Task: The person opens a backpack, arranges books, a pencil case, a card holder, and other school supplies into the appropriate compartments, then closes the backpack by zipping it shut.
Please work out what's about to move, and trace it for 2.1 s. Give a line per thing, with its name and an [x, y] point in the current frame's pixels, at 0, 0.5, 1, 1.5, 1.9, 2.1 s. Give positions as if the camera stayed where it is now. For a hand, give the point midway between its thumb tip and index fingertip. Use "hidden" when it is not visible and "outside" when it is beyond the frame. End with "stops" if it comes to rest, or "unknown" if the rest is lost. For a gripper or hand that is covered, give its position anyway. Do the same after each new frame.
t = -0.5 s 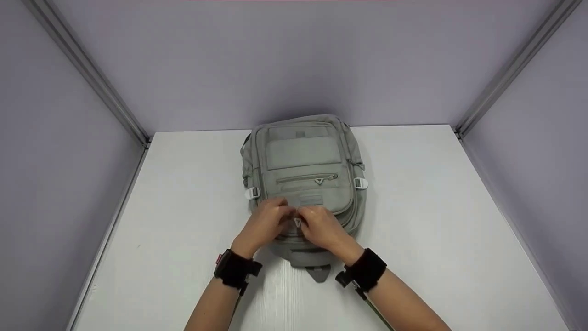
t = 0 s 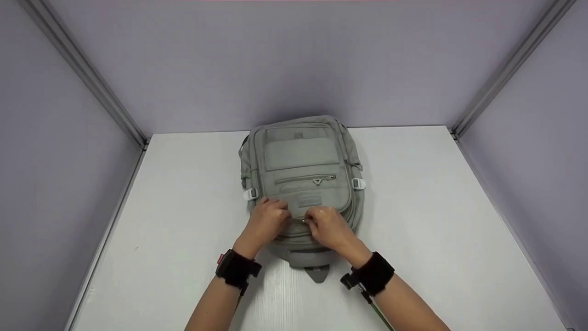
left hand: [287, 217] [288, 218] [289, 218] [308, 218] [305, 217] unknown
right hand: [305, 220] [329, 217] [346, 210] [349, 213] [354, 204] unknown

